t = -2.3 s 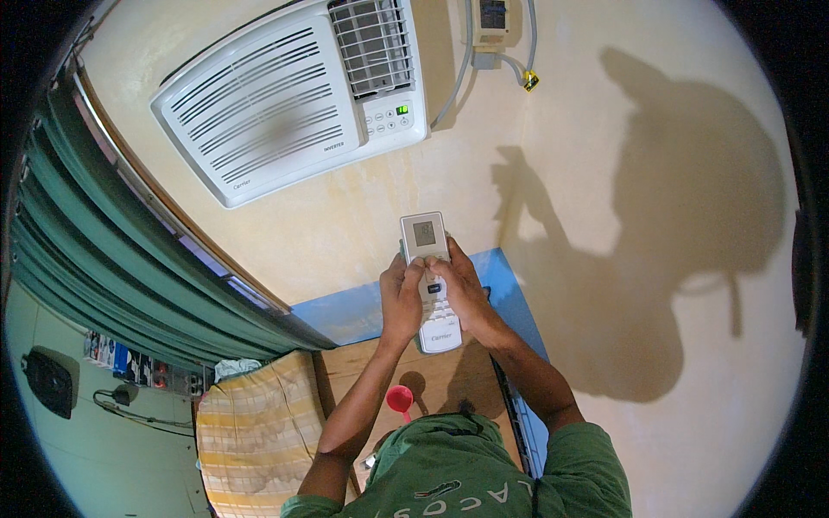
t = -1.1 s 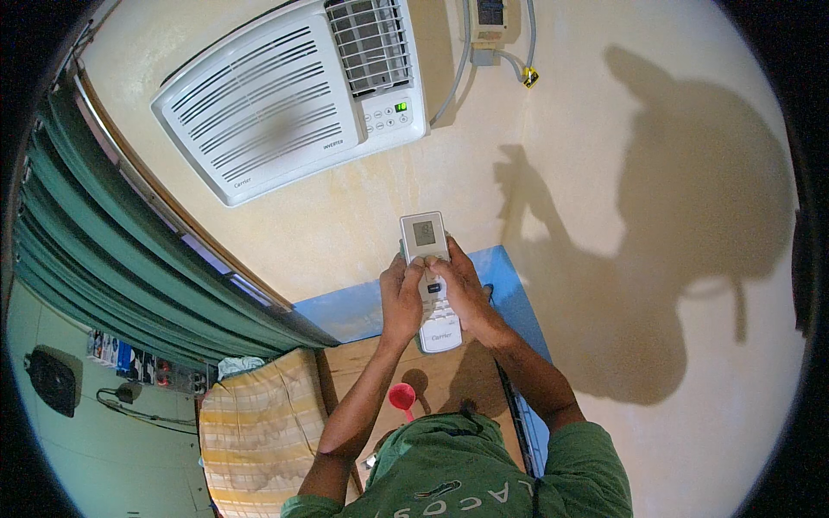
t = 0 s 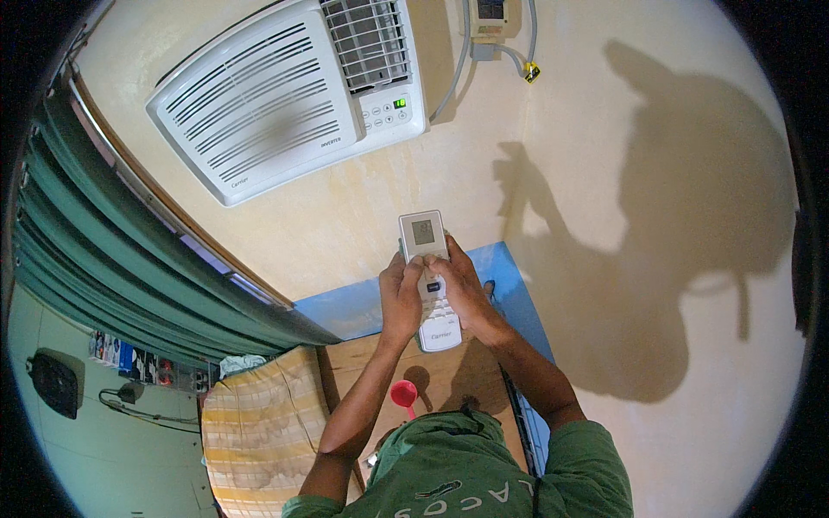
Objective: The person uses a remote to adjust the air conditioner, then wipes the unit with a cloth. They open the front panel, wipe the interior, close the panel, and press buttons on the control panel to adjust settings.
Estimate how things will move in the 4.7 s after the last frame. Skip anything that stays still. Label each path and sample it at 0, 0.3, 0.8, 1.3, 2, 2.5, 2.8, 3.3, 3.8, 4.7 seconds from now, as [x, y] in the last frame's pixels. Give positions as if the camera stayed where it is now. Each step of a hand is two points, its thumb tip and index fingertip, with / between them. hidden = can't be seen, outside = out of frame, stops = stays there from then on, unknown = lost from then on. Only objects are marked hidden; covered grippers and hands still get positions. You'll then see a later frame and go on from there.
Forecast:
right hand: [429, 259]/[430, 233] [429, 258]/[429, 235] [430, 258]/[426, 239] [437, 258]/[424, 240] [429, 265]/[422, 245] [429, 266]/[420, 244] [429, 266]/[420, 247] [428, 259]/[419, 244] [430, 258]/[422, 243] [431, 257]/[420, 232]

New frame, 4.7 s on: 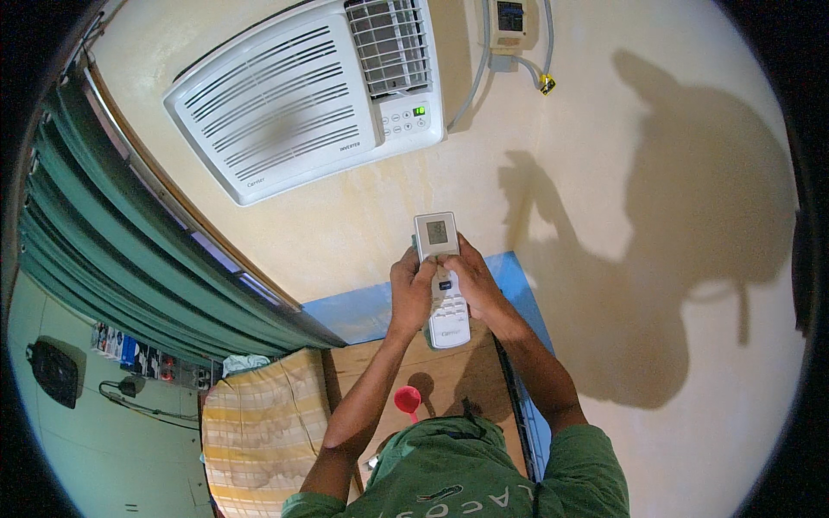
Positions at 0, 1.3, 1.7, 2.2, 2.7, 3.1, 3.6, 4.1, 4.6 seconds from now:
white remote control: [443, 280] [444, 277] [445, 276] [445, 277] [443, 281] [445, 284] [464, 333] [463, 326] [461, 318]
green and white striped cloth: [414, 243] [415, 240] [415, 240] [416, 241] [413, 245] [412, 249] [366, 400] [393, 517] [354, 425]
left hand: [430, 260]/[440, 255] [431, 257]/[441, 255] [430, 256]/[441, 255] [431, 257]/[440, 255] [420, 255]/[435, 258] [411, 256]/[435, 264] [344, 408]/[348, 410] [370, 501]/[368, 506] [355, 434]/[353, 437]
right hand: [444, 262]/[433, 237] [444, 258]/[433, 237] [444, 258]/[433, 239] [444, 259]/[432, 239] [449, 258]/[440, 234] [460, 304]/[457, 254] [470, 353]/[471, 300] [471, 348]/[476, 296] [469, 338]/[475, 282]

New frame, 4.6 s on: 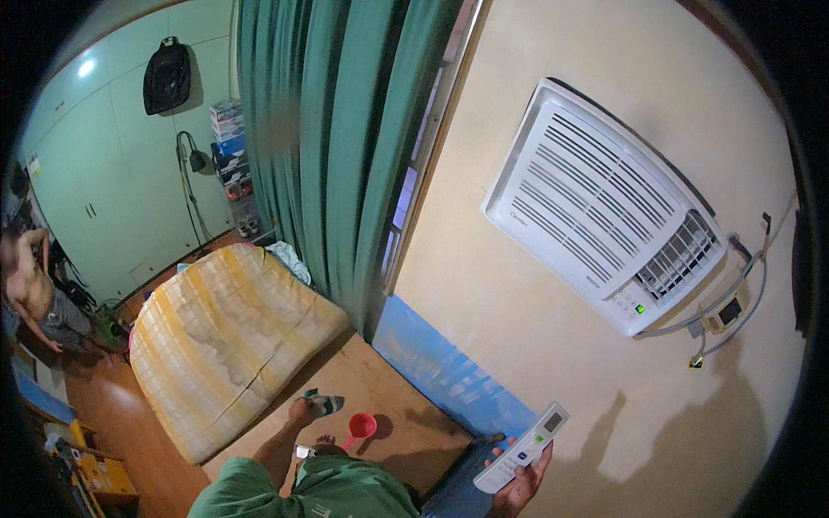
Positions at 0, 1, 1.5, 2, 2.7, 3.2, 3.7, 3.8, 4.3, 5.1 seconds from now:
white remote control: [523, 449] [515, 442] [512, 452] [511, 454] [513, 456] [517, 450] [520, 446] [519, 446] [516, 447] [495, 446]
green and white striped cloth: [323, 404] [312, 407] hidden hidden hidden [294, 426] [288, 424] [284, 425] [287, 423] [289, 420]
right hand: [519, 467]/[550, 436] [509, 461]/[542, 432] [507, 471]/[538, 440] [506, 472]/[538, 442] [508, 477]/[540, 445] [505, 478]/[544, 442] [503, 481]/[544, 436] [504, 480]/[543, 436] [507, 472]/[539, 436] [488, 464]/[513, 432]

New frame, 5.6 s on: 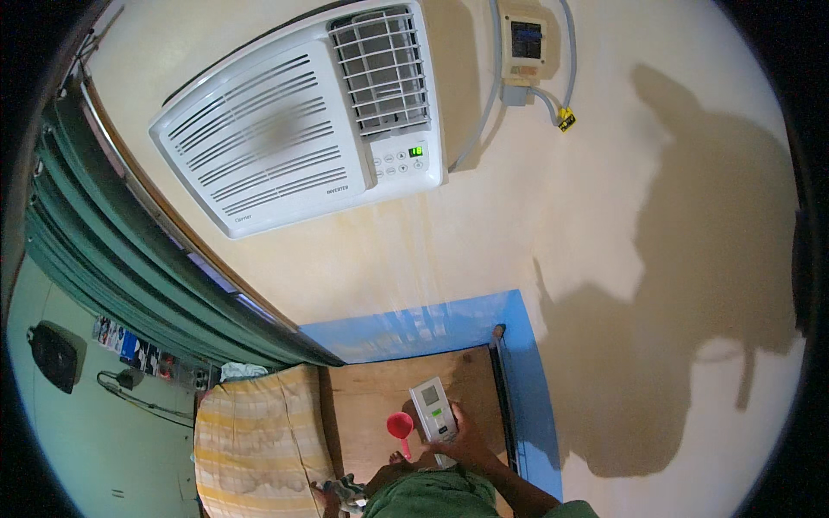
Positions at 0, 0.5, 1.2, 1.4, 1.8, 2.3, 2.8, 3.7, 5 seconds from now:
white remote control: [438, 421] [467, 424] [454, 508] [455, 507] [443, 489] [438, 500] [464, 511] outside hidden
green and white striped cloth: [345, 491] [365, 299] [428, 251] [454, 218] [260, 237] [393, 255] [391, 386] hidden [323, 234]
left hand: [326, 479]/[321, 477] [346, 309]/[334, 290] [421, 237]/[435, 219] [420, 205]/[432, 185] [263, 252]/[252, 235] [398, 263]/[404, 244] [393, 381]/[397, 379] [368, 433]/[365, 429] [294, 222]/[313, 215]
right hand: [422, 446]/[441, 402] [446, 441]/[471, 410] [433, 508]/[468, 499] [434, 509]/[470, 500] [426, 489]/[457, 479] [418, 502]/[456, 488] [453, 510]/[477, 512] outside [384, 204]/[374, 201]

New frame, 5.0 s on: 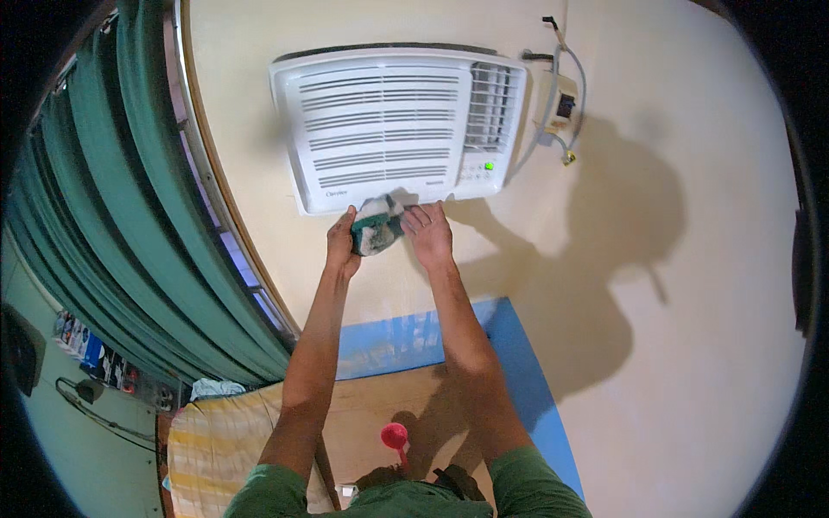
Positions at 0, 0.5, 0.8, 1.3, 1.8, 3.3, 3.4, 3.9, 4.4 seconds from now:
green and white striped cloth: [377, 225] [365, 248] [392, 254] [494, 289] [499, 60] [292, 60] [254, 80] [326, 256] [330, 165]
left hand: [352, 210]/[366, 208] [343, 207]/[358, 207] [361, 230]/[373, 224] [410, 321]/[404, 315] [353, 373]/[350, 375] [303, 428]/[306, 426] [299, 431]/[301, 429] [288, 442]/[292, 440] [307, 378]/[310, 375]
right hand: [436, 204]/[420, 203] [426, 198]/[407, 199] [414, 244]/[411, 233] [499, 288]/[497, 272] [500, 72]/[505, 57] [295, 60]/[300, 49] [259, 81]/[257, 68] [317, 273]/[324, 266] [304, 190]/[298, 181]

